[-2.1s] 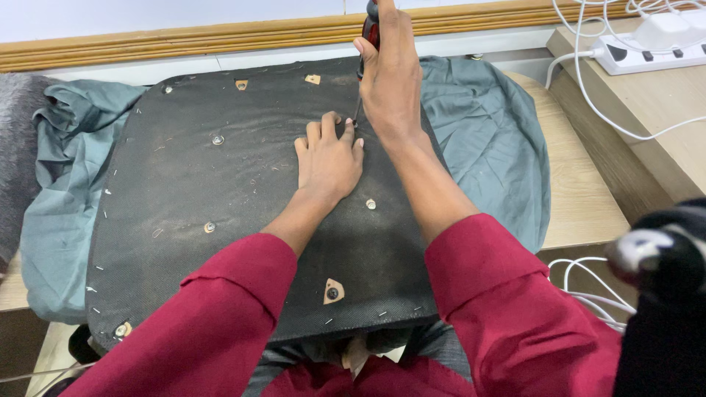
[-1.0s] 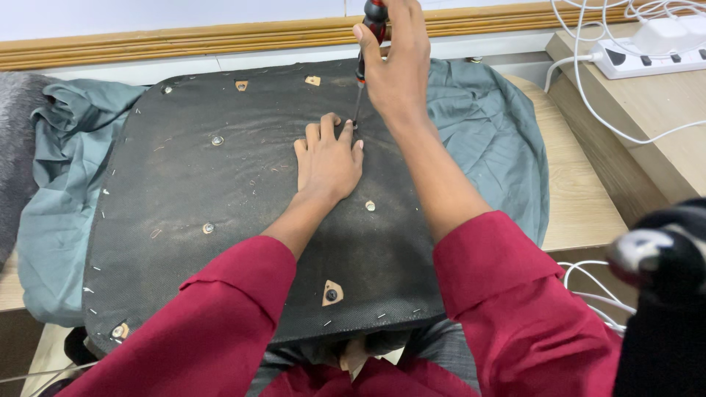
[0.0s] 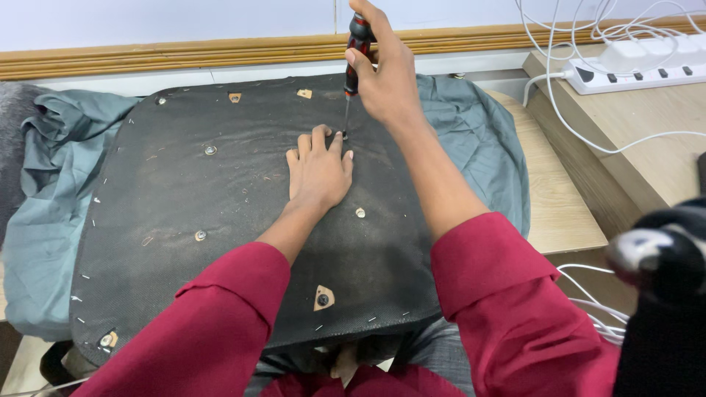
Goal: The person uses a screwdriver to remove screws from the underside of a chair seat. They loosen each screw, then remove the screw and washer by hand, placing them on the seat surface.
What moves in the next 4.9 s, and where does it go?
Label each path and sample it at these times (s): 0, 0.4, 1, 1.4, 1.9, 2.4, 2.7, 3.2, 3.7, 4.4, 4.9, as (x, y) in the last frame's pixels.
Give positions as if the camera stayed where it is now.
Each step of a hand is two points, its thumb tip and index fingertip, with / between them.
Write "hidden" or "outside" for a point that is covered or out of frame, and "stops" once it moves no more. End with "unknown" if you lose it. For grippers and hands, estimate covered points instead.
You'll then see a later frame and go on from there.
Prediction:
red and black screwdriver: (353, 73) (353, 74) (350, 77) (353, 74) (352, 76) (385, 122) (376, 176) stops
right hand: (348, 55)/(355, 5) (354, 57)/(366, 7) (356, 56)/(359, 14) (344, 64)/(363, 17) (359, 67)/(368, 21) (386, 75)/(401, 40) (359, 135)/(374, 117) (354, 144)/(369, 126) stops

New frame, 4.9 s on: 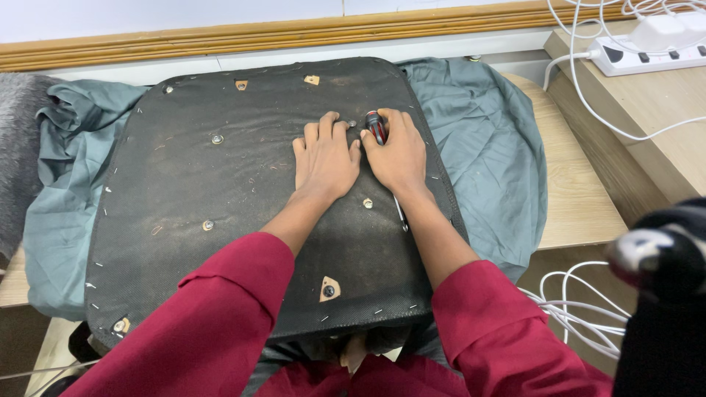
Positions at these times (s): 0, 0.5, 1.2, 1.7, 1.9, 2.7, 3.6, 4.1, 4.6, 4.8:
left hand: (357, 146)/(343, 124) (357, 145)/(343, 117) (356, 147)/(342, 123) (356, 147)/(343, 121) (356, 145)/(341, 114) (354, 147)/(341, 118) (354, 147)/(343, 121) (356, 146)/(344, 120) (354, 151)/(352, 129) (358, 150)/(357, 131)

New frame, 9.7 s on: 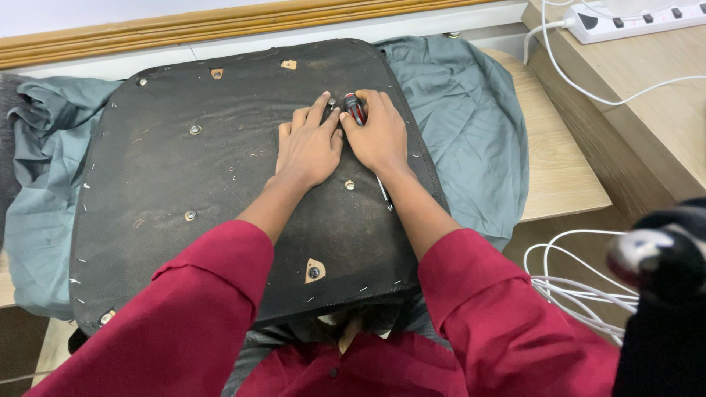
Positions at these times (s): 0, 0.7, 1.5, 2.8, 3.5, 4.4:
red and black screwdriver: (370, 151) (368, 147) (355, 138) (373, 44) (372, 65) (381, 52)
left hand: (339, 135)/(338, 110) (330, 106)/(329, 84) (334, 104)/(325, 108) (336, 97)/(336, 91) (342, 108)/(337, 104) (328, 114)/(335, 115)
right hand: (346, 116)/(358, 96) (344, 114)/(358, 94) (338, 104)/(354, 84) (343, 92)/(348, 70) (349, 101)/(351, 82) (348, 117)/(342, 82)

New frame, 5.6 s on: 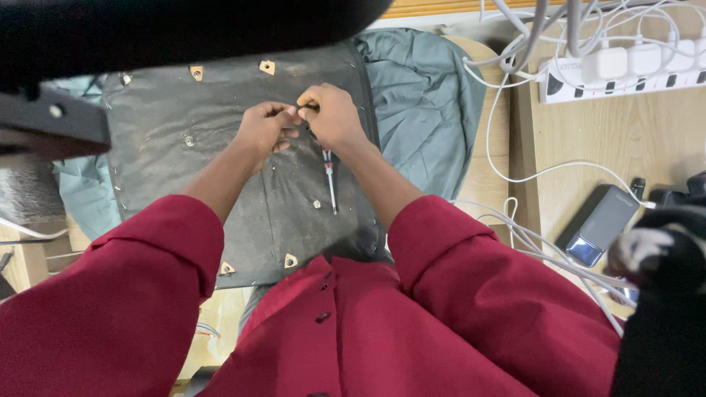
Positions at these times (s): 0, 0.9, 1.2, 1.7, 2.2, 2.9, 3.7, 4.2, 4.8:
red and black screwdriver: (327, 157) (318, 191) (318, 191) (318, 191) (318, 191) (318, 191) (325, 273) (330, 252) (288, 253)
dark metal screw: (299, 110) (290, 122) (287, 124) (284, 126) (284, 135) (327, 147) (307, 176) stops
left hand: (293, 110)/(296, 112) (290, 124)/(297, 125) (283, 123)/(290, 129) (282, 135)/(284, 135) (281, 146)/(281, 139) (305, 163)/(299, 141) (243, 181)/(247, 168) (209, 185)/(208, 175) (191, 160)/(187, 155)
right hand: (302, 111)/(302, 103) (290, 125)/(289, 116) (292, 125)/(291, 119) (286, 125)/(282, 113) (286, 132)/(291, 133) (335, 152)/(331, 144) (347, 182)/(345, 162) (348, 172)/(358, 151) (304, 154)/(322, 130)

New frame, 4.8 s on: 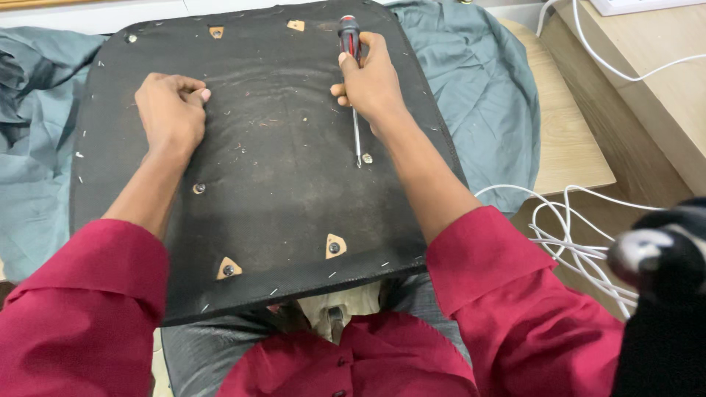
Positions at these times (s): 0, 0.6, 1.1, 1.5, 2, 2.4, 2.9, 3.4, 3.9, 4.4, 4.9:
red and black screwdriver: (353, 92) (193, 20) (177, 17) (155, 10) (148, 5) (143, 2) outside outside outside outside (401, 78)
left hand: (203, 94)/(199, 89) (196, 96)/(198, 88) (210, 96)/(202, 91) (213, 102)/(204, 93) (216, 98)/(204, 97) (216, 98)/(202, 95) (216, 101)/(202, 95) (211, 98)/(200, 88) (211, 99)/(201, 90) (214, 100)/(203, 90) (152, 95)/(136, 90)
right hand: (343, 56)/(359, 37) outside (194, 11)/outside (176, 10)/outside (155, 11)/outside (145, 9)/outside (139, 3)/outside (155, 3)/outside outside outside (391, 35)/(413, 34)

